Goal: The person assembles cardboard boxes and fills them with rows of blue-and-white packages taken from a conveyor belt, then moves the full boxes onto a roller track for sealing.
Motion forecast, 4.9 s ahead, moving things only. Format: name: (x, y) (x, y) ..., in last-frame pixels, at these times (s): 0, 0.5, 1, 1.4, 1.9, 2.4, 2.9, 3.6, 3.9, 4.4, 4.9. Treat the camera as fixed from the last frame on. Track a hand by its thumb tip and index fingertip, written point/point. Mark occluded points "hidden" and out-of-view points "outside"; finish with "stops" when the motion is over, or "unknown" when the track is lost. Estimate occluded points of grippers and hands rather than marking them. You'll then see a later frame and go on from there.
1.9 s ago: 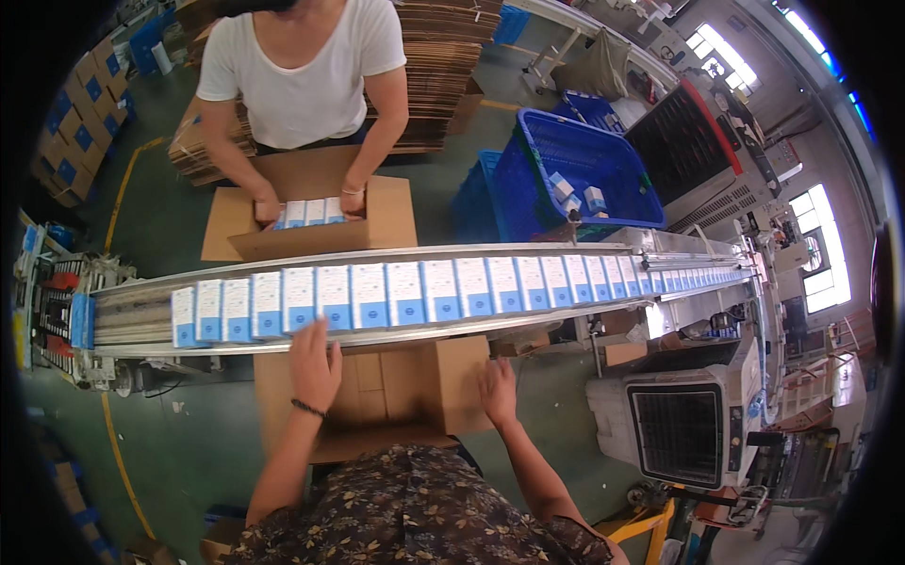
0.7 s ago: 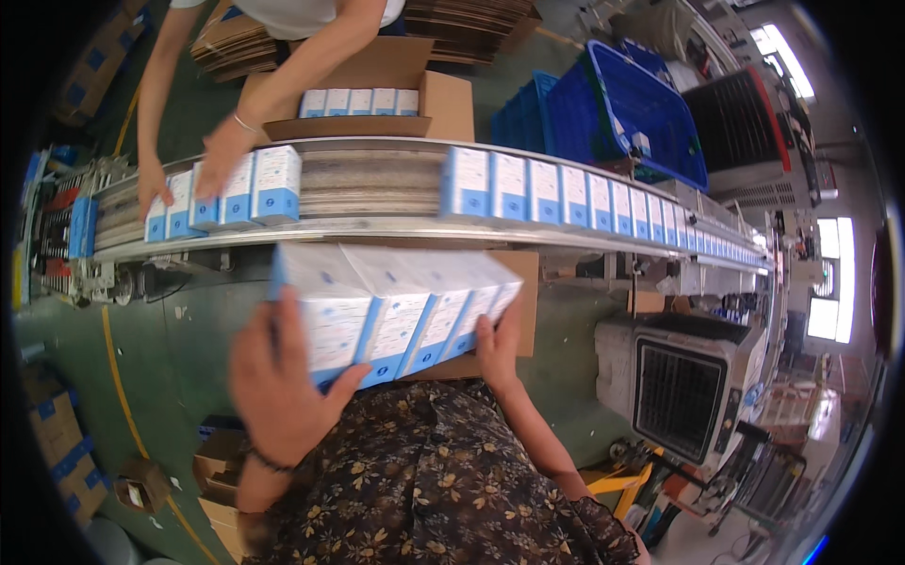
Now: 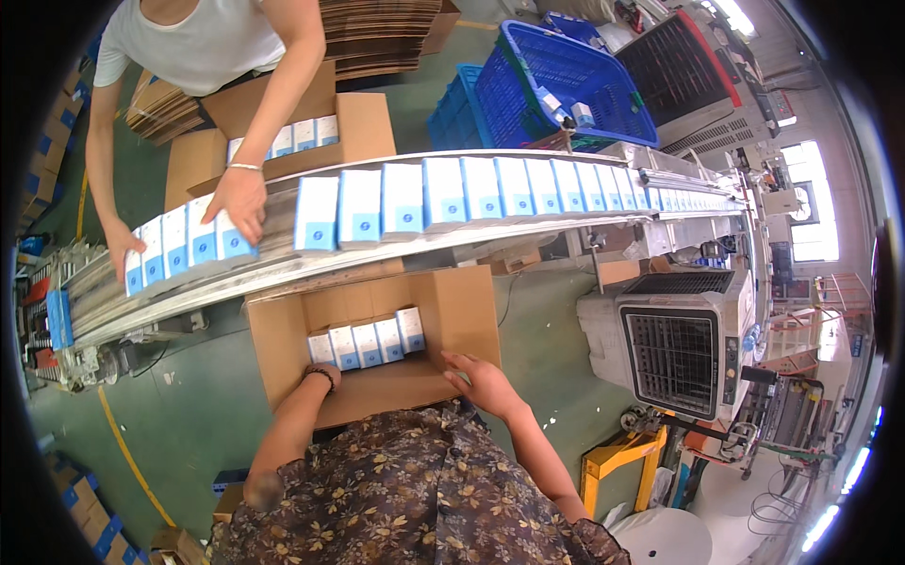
row of five blue-and-white packages: (403, 199) (403, 199) (305, 214) (263, 237) (354, 307) (359, 306) (363, 310) (359, 302) stops
row of five blue-and-white packages: hidden hidden hidden hidden (568, 184) (568, 184) (568, 184) (568, 184) (470, 198) (319, 255) (367, 352)
left hand: (334, 383)/(329, 379) (342, 338)/(348, 322) (259, 243)/(227, 236) (215, 271)/(175, 258) (339, 391)/(320, 361) (346, 369)/(337, 338) (342, 366)/(338, 329) (371, 346)/(366, 335) (381, 241)/(366, 223) (222, 312)/(155, 266) (346, 396)/(323, 383)
right hand: (447, 374)/(447, 353) (403, 353)/(398, 350) (387, 216)/(412, 187) (353, 228)/(409, 172) (436, 360)/(440, 338) (409, 323)/(404, 312) (400, 334)/(389, 304) (561, 226)/(559, 214) (520, 188)/(535, 177) (425, 260)/(471, 193) (459, 327)/(467, 313)

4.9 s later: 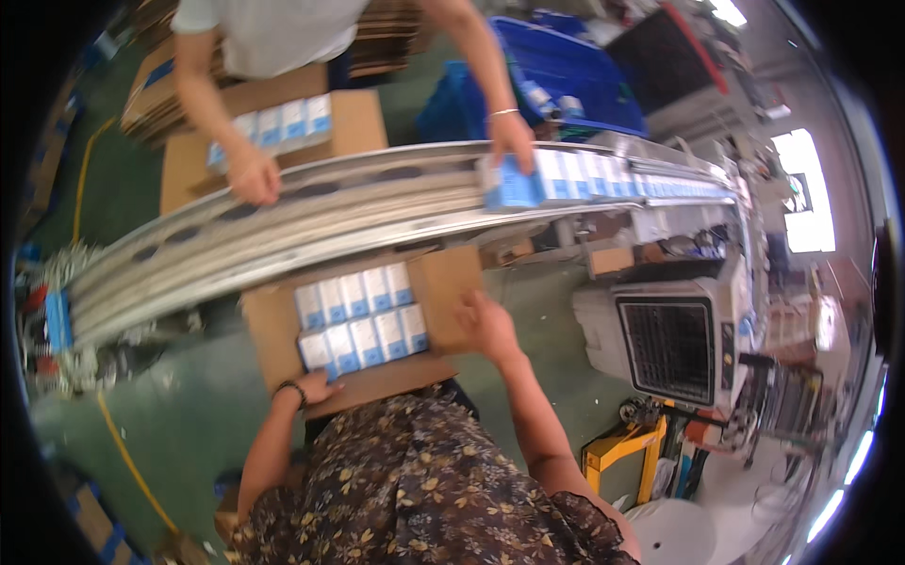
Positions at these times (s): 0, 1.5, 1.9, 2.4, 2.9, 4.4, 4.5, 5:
row of five blue-and-white packages: hidden (562, 187) (548, 183) (374, 191) (356, 294) stops
single blue-and-white package: hidden (491, 197) (491, 197) (281, 211) (309, 325) (362, 327) (364, 320) (353, 314)
left hand: (342, 390)/(320, 379) (412, 341)/(401, 325) (419, 222)/(416, 214) (309, 233)/(263, 219) (323, 372)/(280, 346) (360, 342)/(352, 330) (366, 336)/(359, 325) (347, 346)/(333, 322)
right hand: (451, 314)/(459, 300) (620, 179)/(629, 180) (583, 172)/(598, 169) (444, 185)/(470, 152) (429, 343)/(443, 306) (381, 331)/(387, 321) (382, 327)/(389, 310) (362, 317)/(378, 314)

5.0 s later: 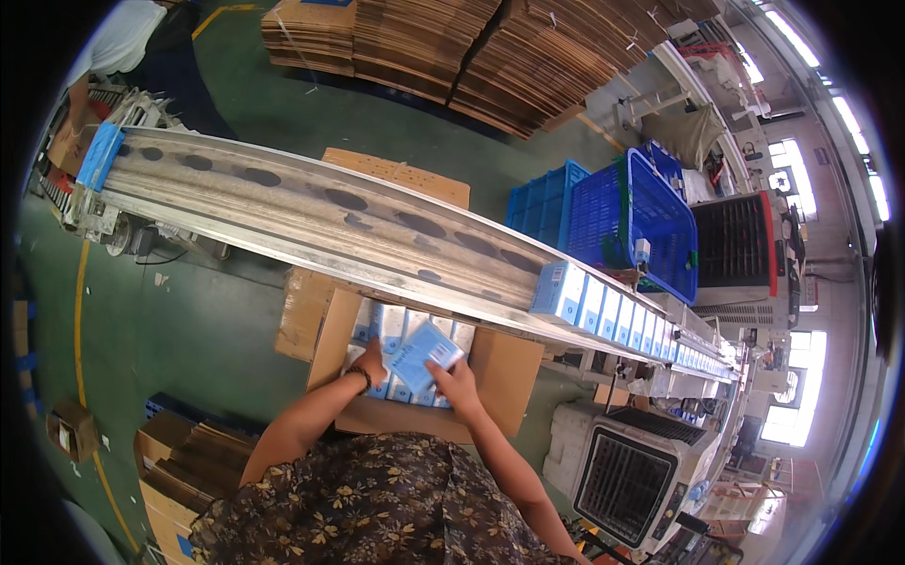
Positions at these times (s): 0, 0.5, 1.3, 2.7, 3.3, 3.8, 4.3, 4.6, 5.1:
row of five blue-and-white packages: (608, 314) (608, 314) (496, 262) (416, 389) stops
row of five blue-and-white packages: hidden (658, 337) (658, 337) (658, 337) (526, 278) (441, 351) (426, 337) stops
single blue-and-white package: (426, 356) (364, 326) (374, 323) (374, 323) (374, 323) hidden hidden hidden hidden
left hand: (377, 367)/(372, 338) (378, 409)/(374, 391) (460, 261)/(440, 234) (503, 350)/(501, 339) (437, 266)/(389, 223) (385, 366)/(357, 332) (371, 322)/(361, 323) (322, 341)/(318, 335) (412, 372)/(405, 349)
right hand: (425, 359)/(436, 362) (354, 323)/(373, 322) (560, 296)/(585, 285) (616, 348)/(626, 338) (556, 300)/(594, 275) (484, 381)/(515, 361) (461, 332)/(493, 332) (484, 399)/(487, 377) (444, 420)/(460, 379)

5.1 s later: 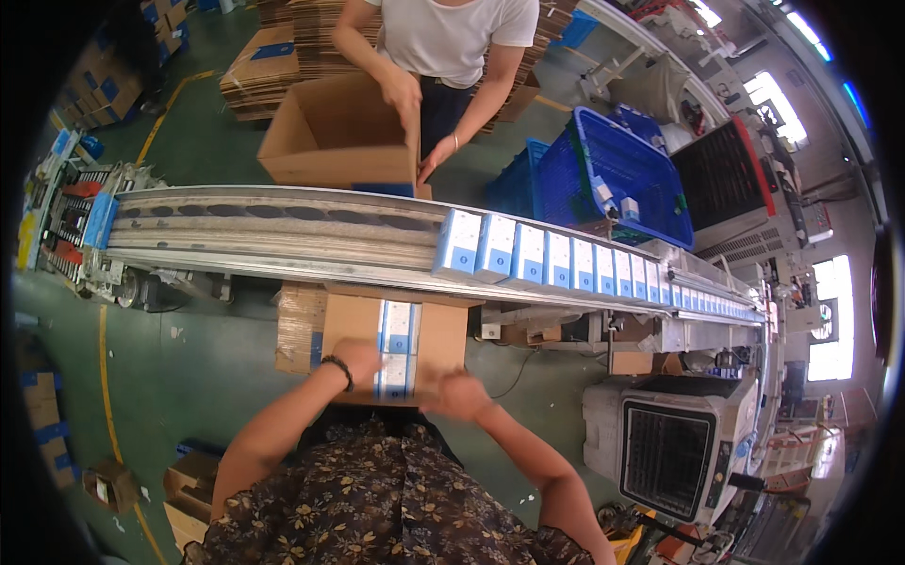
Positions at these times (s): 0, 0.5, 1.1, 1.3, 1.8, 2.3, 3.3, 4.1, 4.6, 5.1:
brown cardboard box: (396, 349) (360, 351) (238, 372) (161, 397) (82, 341) (86, 242) (79, 202) hidden hidden hidden
left hand: (385, 360)/(378, 341) (324, 355)/(300, 333) (190, 370)/(204, 382) (122, 407)/(132, 423) (53, 333)/(53, 349) (90, 247)/(87, 231) (87, 217)/(92, 208) (157, 350)/(161, 348) (211, 337)/(211, 332) (232, 360)/(233, 355)
right hand: (430, 407)/(441, 364) (411, 382)/(431, 352) (323, 328)/(335, 338) (203, 338)/(218, 352) (111, 286)/(111, 296) (106, 253)/(119, 248) (118, 349)/(122, 347) (145, 427)/(150, 428) outside outside

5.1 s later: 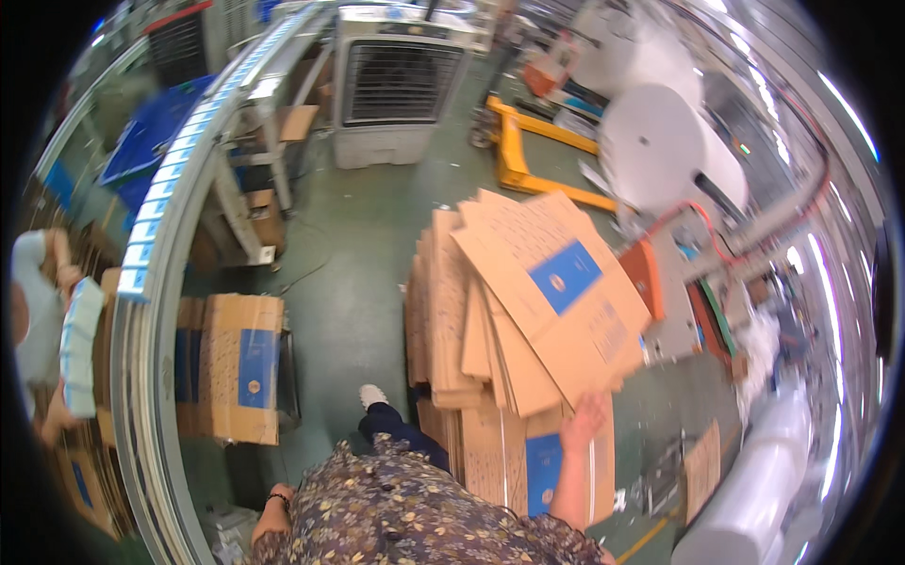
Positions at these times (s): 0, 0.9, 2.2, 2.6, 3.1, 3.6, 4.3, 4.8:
brown cardboard box: (559, 290) (228, 272) (221, 264) (222, 309) (211, 331) (221, 326) (220, 311) (220, 311)
row of five blue-and-white packages: hidden hidden hidden hidden hidden (127, 193) (127, 193) (126, 233)
left hand: (294, 484)/(293, 486) (193, 333)/(178, 342) (231, 261)/(225, 249) (222, 317)/(195, 324) (228, 432)/(237, 425) (227, 402)/(222, 406) (147, 335)/(136, 352) (146, 307)/(131, 335)
right hand: (573, 411)/(579, 388) (334, 180)/(320, 177) (281, 213)/(271, 221) (232, 240)/(233, 249) (209, 284)/(210, 284) (243, 267)/(227, 264) (193, 178)/(195, 174) (164, 230)/(157, 204)

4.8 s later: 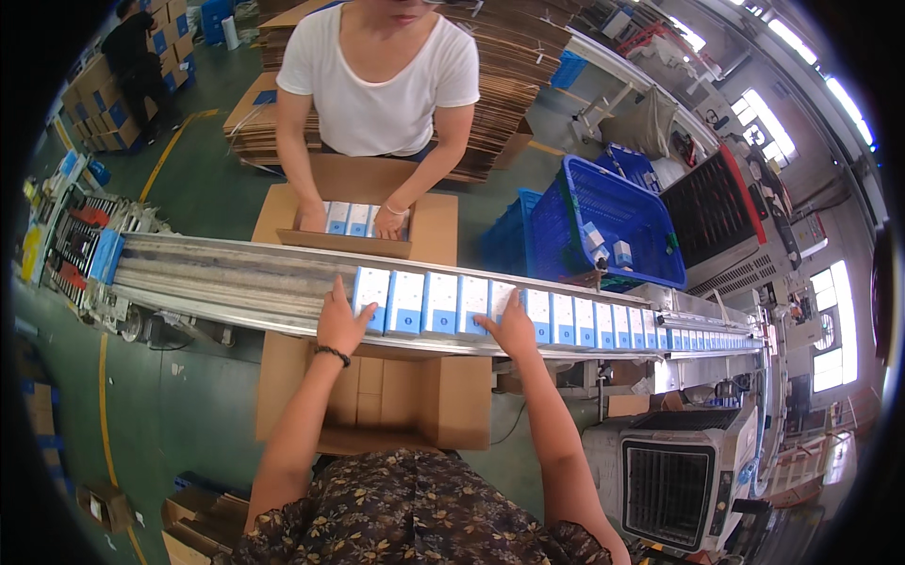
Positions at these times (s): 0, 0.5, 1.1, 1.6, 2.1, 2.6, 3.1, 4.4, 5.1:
row of five blue-and-white packages: (440, 304) (331, 339) (374, 403) (378, 401) (375, 409) stops
row of five blue-and-white packages: hidden hidden hidden hidden hidden hidden (638, 327) (417, 311) (380, 374)
left hand: (373, 307)/(342, 280) (279, 350)/(228, 289) (346, 431)/(336, 425) (370, 393)/(374, 380) (345, 399)/(346, 391) (349, 400)/(353, 386) (383, 414)/(381, 398) (348, 323)/(301, 287) (352, 426)/(353, 407)
right hand: (476, 316)/(514, 290) (431, 370)/(490, 329) (439, 435)/(446, 417) (419, 474)/(416, 462) (423, 467)/(422, 457) (485, 438)/(486, 428) (640, 361)/(647, 354) (484, 334)/(522, 308) (405, 424)/(406, 399)

